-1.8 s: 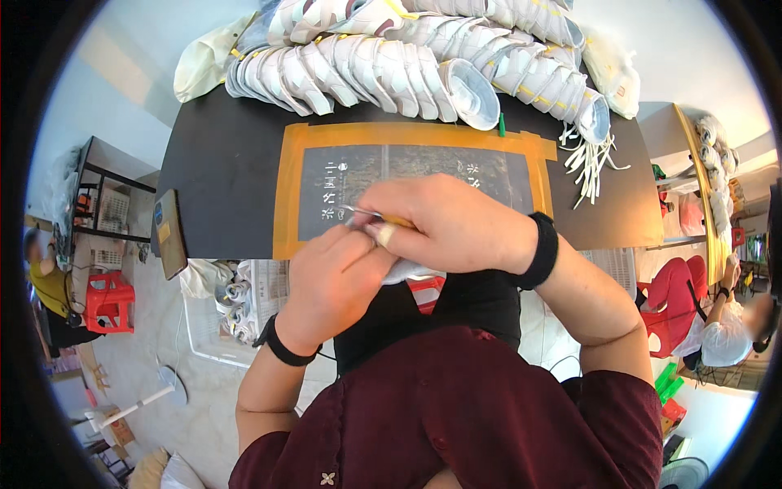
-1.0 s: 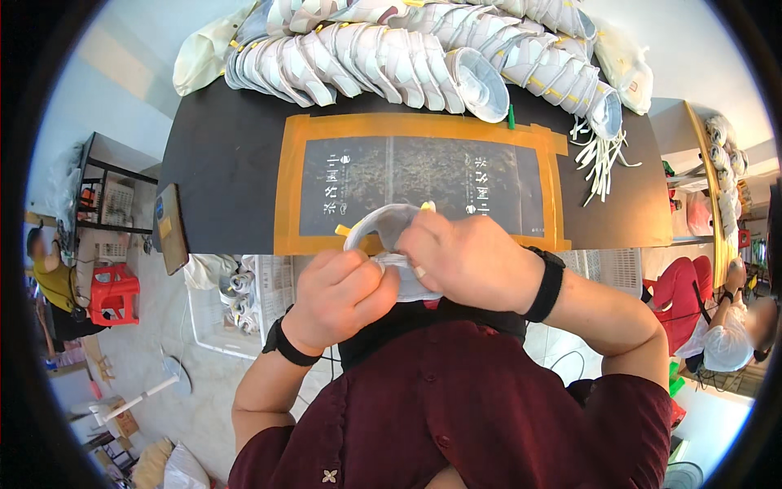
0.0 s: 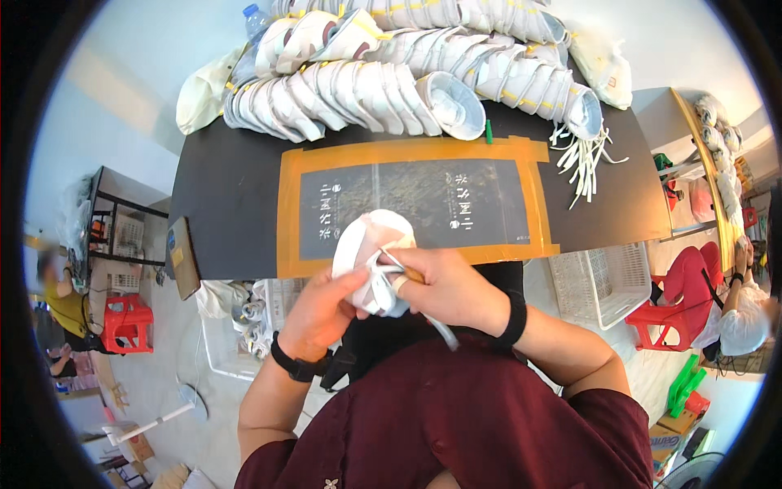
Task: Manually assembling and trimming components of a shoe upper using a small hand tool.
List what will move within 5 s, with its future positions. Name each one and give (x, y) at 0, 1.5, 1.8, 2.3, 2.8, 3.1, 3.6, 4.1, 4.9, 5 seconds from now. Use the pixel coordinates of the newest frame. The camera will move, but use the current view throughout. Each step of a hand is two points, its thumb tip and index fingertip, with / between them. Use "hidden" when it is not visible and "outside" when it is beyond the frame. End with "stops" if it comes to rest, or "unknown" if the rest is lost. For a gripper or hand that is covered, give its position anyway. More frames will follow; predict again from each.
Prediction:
white and mauve shoe upper: (373, 259) (341, 252) (353, 244) (350, 261) (329, 259) (336, 261) (343, 263) (359, 264) (377, 261) (378, 261)
wooden-handled lacing awl: (404, 268) (465, 218) (405, 262) (364, 298) (373, 344) (417, 268) (427, 245) (377, 272) (382, 277) (382, 277)
white shoelace: (389, 287) (363, 252) (389, 236) (387, 253) (330, 276) (341, 274) (344, 281) (355, 283) (378, 279) (381, 279)
left hand: (361, 269)/(374, 264) (316, 255)/(327, 255) (356, 280)/(353, 266) (348, 303)/(347, 281) (316, 287)/(312, 267) (323, 291)/(314, 263) (318, 296)/(313, 269) (341, 287)/(335, 259) (371, 277)/(376, 253) (372, 273)/(375, 250)
right hand: (400, 281)/(377, 263) (436, 231)/(433, 235) (381, 281)/(386, 278) (370, 303)/(373, 290) (375, 353)/(375, 343) (391, 279)/(403, 269) (402, 265)/(400, 266) (401, 294)/(389, 279) (403, 282)/(395, 266) (402, 281)/(396, 266)

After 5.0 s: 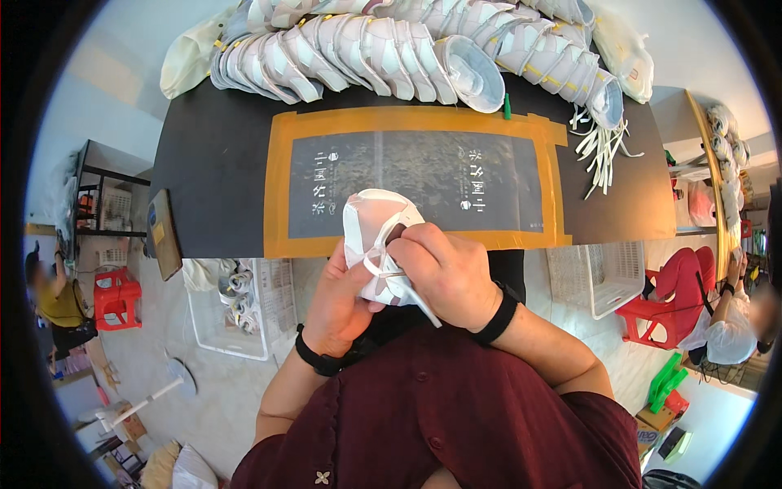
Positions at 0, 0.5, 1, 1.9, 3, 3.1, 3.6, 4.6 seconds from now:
white and mauve shoe upper: (379, 242) (370, 233) (367, 242) (369, 249) (367, 249) (367, 246) (365, 252) (353, 166)
wooden-handled lacing awl: (384, 262) (386, 264) (439, 255) (469, 240) (443, 245) (429, 260) (455, 263) (427, 213)
white shoelace: (381, 263) (379, 256) (370, 252) (366, 279) (386, 275) (384, 269) (376, 256) (389, 178)
left hand: (371, 255)/(375, 229) (358, 241)/(364, 214) (340, 253)/(340, 217) (333, 284)/(323, 232) (352, 259)/(349, 256) (362, 261)/(346, 257) (335, 220)/(345, 219) (365, 200)/(357, 157)
right hand: (405, 266)/(400, 251) (402, 260)/(394, 248) (444, 249)/(435, 236) (433, 252)/(435, 253) (408, 269)/(413, 261) (398, 286)/(403, 277) (425, 294)/(424, 290) (392, 216)/(390, 215)

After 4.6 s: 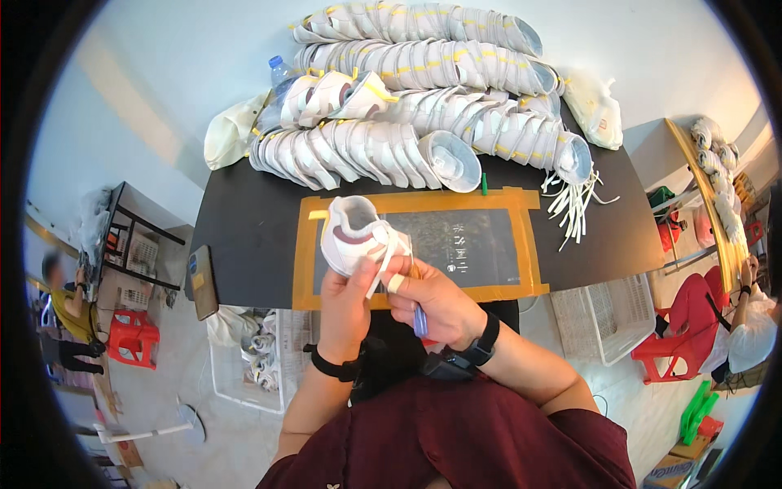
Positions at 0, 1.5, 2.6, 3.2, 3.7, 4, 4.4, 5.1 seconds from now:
white and mauve shoe upper: (360, 238) (393, 262) (396, 267) (372, 248) (373, 248) (375, 247) (375, 244) (399, 249)
wooden-handled lacing awl: (414, 271) (470, 262) (443, 288) (418, 281) (405, 278) (407, 278) (404, 275) hidden
white shoelace: (386, 247) (405, 252) (403, 280) (394, 259) (394, 259) (395, 259) (394, 256) (402, 275)
left hand: (369, 263)/(364, 233) (389, 274)/(386, 251) (404, 292)/(394, 264) (384, 271)/(377, 252) (383, 273)/(381, 253) (385, 276)/(381, 251) (375, 269)/(378, 248) (393, 279)/(385, 279)
right hand: (388, 274)/(387, 273) (436, 269)/(431, 263) (415, 288)/(420, 284) (423, 294)/(416, 291) (411, 285)/(404, 279) (412, 285)/(405, 281) (407, 281)/(394, 277) (419, 280)/(417, 282)

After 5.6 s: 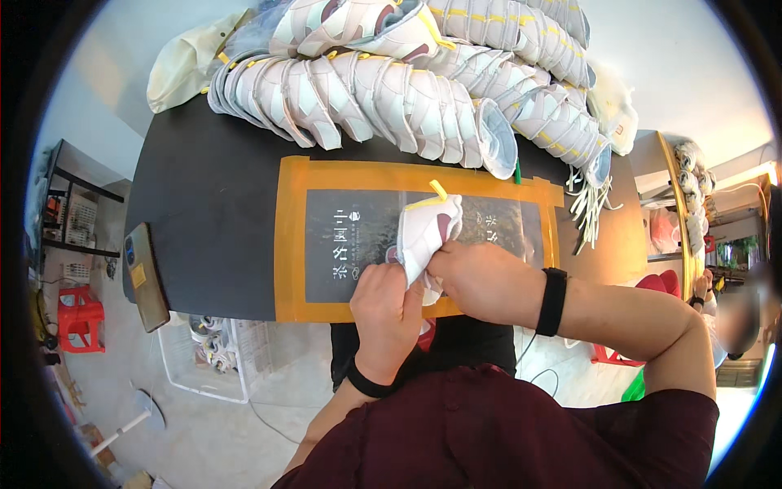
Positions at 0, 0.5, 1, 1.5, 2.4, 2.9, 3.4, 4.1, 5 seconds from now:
white and mauve shoe upper: (425, 238) (426, 234) (426, 232) (423, 235) (394, 243) (428, 296) (427, 298) (430, 294) (416, 295)
wooden-handled lacing awl: hidden hidden (438, 269) (430, 270) (483, 363) (481, 297) (474, 289) (465, 288) (500, 299)
white shoelace: (430, 284) (429, 274) (429, 264) (426, 266) (421, 270) (443, 310) (440, 317) (441, 311) (446, 317)
left hand: (420, 282)/(411, 279) (415, 269)/(409, 266) (418, 268)/(408, 273) (414, 271)/(409, 271) (387, 268)/(385, 258) (411, 302)/(406, 263) (423, 307)/(412, 269) (424, 304)/(411, 263) (421, 323)/(424, 293)
right hand: (444, 278)/(440, 275) (434, 271)/(431, 274) (445, 280)/(427, 254) (433, 282)/(435, 267) (499, 378)/(490, 389) (470, 306)/(458, 292) (449, 308)/(438, 300) (443, 303)/(440, 291) (469, 310)/(455, 290)

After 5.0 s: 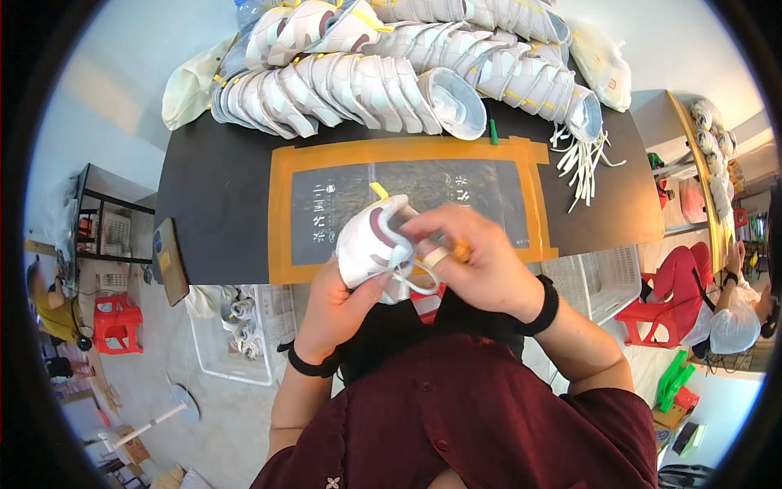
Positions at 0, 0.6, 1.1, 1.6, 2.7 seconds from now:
white and mauve shoe upper: (374, 248) (387, 242) (379, 239) (340, 207) (358, 225)
wooden-handled lacing awl: (457, 249) (442, 253) (401, 247) (465, 177) (402, 261)
white shoelace: (409, 271) hidden hidden (359, 234) (372, 244)
left hand: (383, 277)/(387, 248) (373, 268)/(384, 261) (371, 270)/(381, 269) (336, 232)/(334, 220) (353, 246)/(354, 224)
right hand: (426, 262)/(407, 240) (427, 263)/(416, 245) (405, 254)/(396, 246) (444, 185)/(434, 162) (408, 274)/(399, 256)

